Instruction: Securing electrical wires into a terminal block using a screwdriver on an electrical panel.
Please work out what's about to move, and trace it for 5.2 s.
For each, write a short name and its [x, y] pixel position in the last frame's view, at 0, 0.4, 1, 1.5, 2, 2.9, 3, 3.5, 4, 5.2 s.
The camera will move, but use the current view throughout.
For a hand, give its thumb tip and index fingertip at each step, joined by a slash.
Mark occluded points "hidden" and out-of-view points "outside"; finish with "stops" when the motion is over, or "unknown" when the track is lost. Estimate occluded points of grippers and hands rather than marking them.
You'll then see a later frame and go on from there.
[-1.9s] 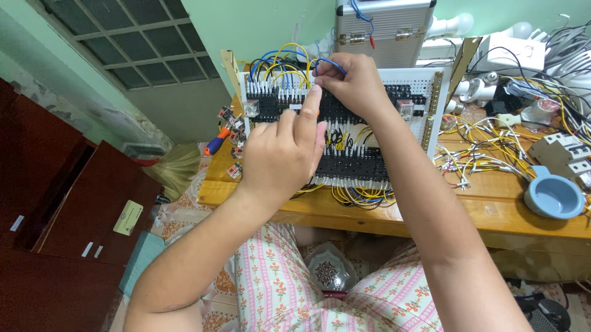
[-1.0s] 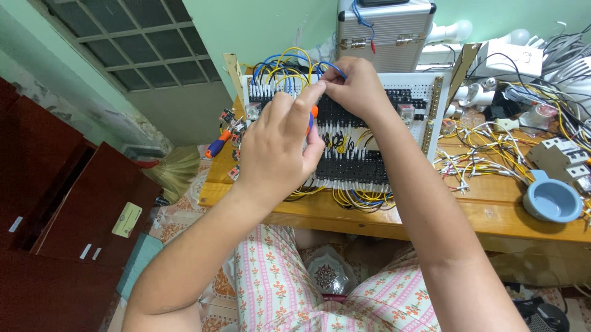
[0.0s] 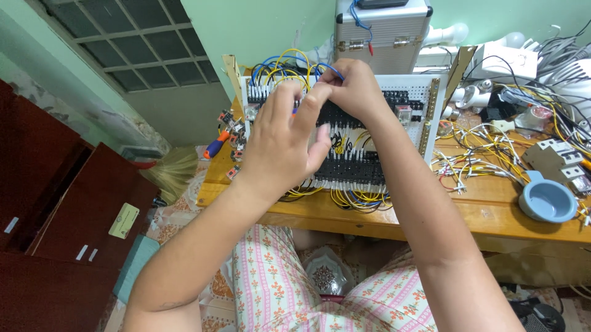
orange and blue screwdriver: [295, 107] [307, 110] [308, 122] [297, 112] [310, 105] [322, 95] [323, 94] [326, 98] [329, 103] [333, 104]
left hand: [323, 125]/[325, 91] [314, 126]/[340, 103] [326, 132]/[314, 106] [305, 123]/[299, 101] [319, 113]/[314, 96] [337, 122]/[341, 97] [335, 118]/[335, 96] [345, 115]/[335, 94] [343, 129]/[351, 73] [346, 116]/[339, 77]
right hand: [324, 92]/[321, 89] [324, 87]/[322, 89] [334, 70]/[335, 74] [346, 80]/[344, 72] [336, 76]/[336, 70] [338, 77]/[335, 72] [343, 81]/[335, 72] [340, 77]/[336, 70] [336, 75]/[337, 71] [343, 75]/[333, 70]

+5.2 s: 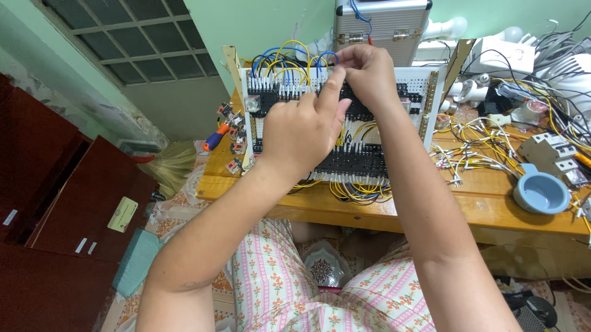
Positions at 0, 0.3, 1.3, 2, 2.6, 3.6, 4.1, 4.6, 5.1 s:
orange and blue screwdriver: [334, 94] [335, 94] [329, 98] [326, 94] [328, 95] hidden hidden [337, 87] [310, 112]
left hand: [345, 107]/[339, 67] [351, 100]/[333, 58] [350, 103]/[331, 65] [334, 97]/[313, 49] [338, 99]/[321, 50] [340, 93]/[340, 64] [333, 108]/[358, 77] [335, 97]/[372, 73] [304, 121]/[305, 99]
right hand: [343, 67]/[333, 62] [342, 66]/[334, 62] [340, 69]/[333, 61] [337, 66]/[336, 59] [340, 74]/[333, 66] [334, 72]/[332, 65] [335, 70]/[331, 64] [339, 72]/[332, 71] [333, 74]/[332, 70]

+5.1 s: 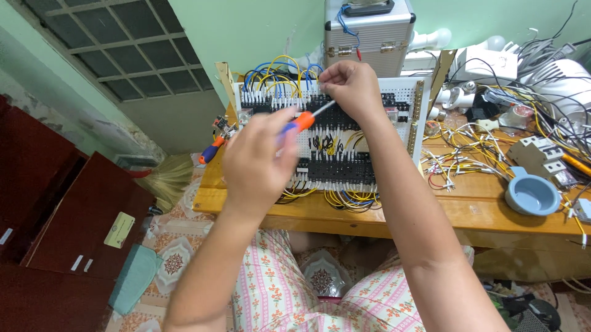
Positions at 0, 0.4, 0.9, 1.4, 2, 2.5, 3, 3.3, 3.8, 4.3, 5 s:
orange and blue screwdriver: [298, 124] [237, 221] [241, 257] [237, 250] [239, 253] [240, 253] [241, 253] [242, 252] [242, 252] [241, 251] [309, 284]
short yellow wire with white ends: hidden hidden hidden hidden hidden hidden hidden [445, 130] [461, 126] [393, 221] [335, 288]
left hand: [292, 133]/[293, 113] [218, 229]/[227, 208] [229, 251]/[234, 243] [229, 246]/[230, 241] [231, 247]/[233, 243] [232, 246]/[236, 242] [232, 245]/[236, 241] [233, 244]/[237, 241] [233, 245]/[237, 241] [231, 244]/[233, 240] [335, 296]/[332, 292]
right hand: [321, 87]/[321, 82] [322, 86]/[320, 81] [345, 145]/[341, 140] [470, 152]/[465, 148] [438, 159]/[438, 166] [420, 158]/[426, 149] [429, 147]/[428, 152] [445, 139]/[443, 141] [452, 128]/[449, 135] [400, 207]/[396, 218] [339, 286]/[337, 281]

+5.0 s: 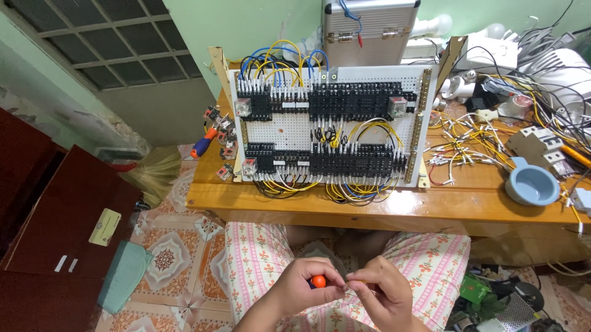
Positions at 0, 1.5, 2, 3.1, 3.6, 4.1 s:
orange and blue screwdriver: [319, 281] [312, 278] [279, 190] [324, 98] [315, 106] hidden
short yellow wire with white ends: [346, 285] [343, 246] [351, 36] [314, 53] stops
left hand: [346, 293]/[343, 288] [334, 278]/[332, 277] [284, 202]/[271, 176] [318, 117]/[327, 106] [341, 117]/[330, 94] [326, 117]/[333, 72]
right hand: [353, 283]/[350, 278] [336, 275]/[337, 272] [343, 71]/[344, 65] [315, 79]/[327, 75] [318, 73]/[323, 73] [327, 77]/[321, 73]

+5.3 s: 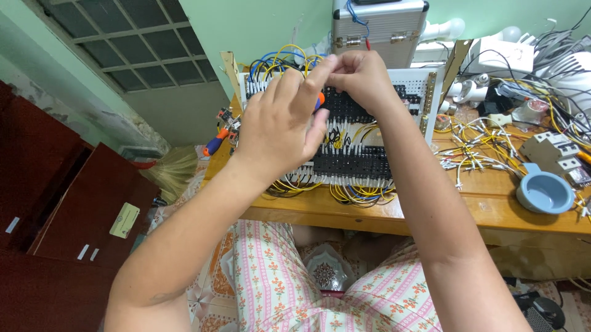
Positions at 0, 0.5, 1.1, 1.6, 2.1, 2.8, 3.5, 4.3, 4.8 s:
orange and blue screwdriver: [319, 101] [313, 102] [324, 101] [322, 98] [319, 96] [309, 94] [315, 97] [286, 104] [304, 122]
short yellow wire with white ends: [315, 56] [317, 56] [317, 55] [352, 54] [367, 53] [343, 62] [356, 69] [362, 78] [346, 89]
left hand: [322, 113]/[330, 61] [314, 109]/[317, 71] [325, 108]/[333, 73] [321, 112]/[330, 50] [330, 99]/[322, 63] [317, 100]/[309, 72] [326, 97]/[313, 79] [297, 106]/[306, 94] [327, 119]/[328, 119]
right hand: [324, 77]/[328, 78] [322, 76]/[326, 75] [328, 77]/[327, 72] [354, 66]/[353, 63] [367, 65]/[350, 55] [351, 59]/[357, 62] [334, 72]/[331, 69] [346, 83]/[352, 72] [354, 64]/[333, 68]

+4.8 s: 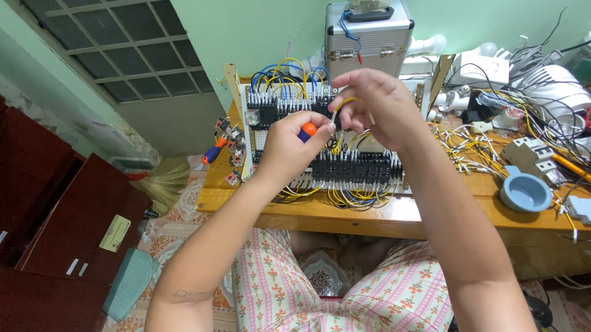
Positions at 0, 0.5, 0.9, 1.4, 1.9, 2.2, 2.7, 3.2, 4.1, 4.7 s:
orange and blue screwdriver: [307, 131] [305, 127] [300, 126] [284, 125] [275, 141] [277, 133] [285, 92] [299, 107] [307, 114] hidden
short yellow wire with white ends: [346, 101] [349, 88] [343, 86] [341, 65] [326, 78] [323, 79] stops
left hand: [329, 128]/[330, 128] [324, 120]/[325, 120] [317, 119]/[319, 120] [293, 127]/[297, 102] [286, 142]/[291, 114] [287, 133]/[291, 105] [286, 85]/[282, 73] [306, 104]/[302, 94] [314, 123]/[304, 106] [322, 126]/[329, 110]
right hand: [354, 78]/[334, 81] [328, 107]/[329, 112] [324, 104]/[325, 105] [326, 75]/[328, 72] [323, 88]/[320, 86] [320, 89]/[319, 87] [319, 93]/[318, 92] stops

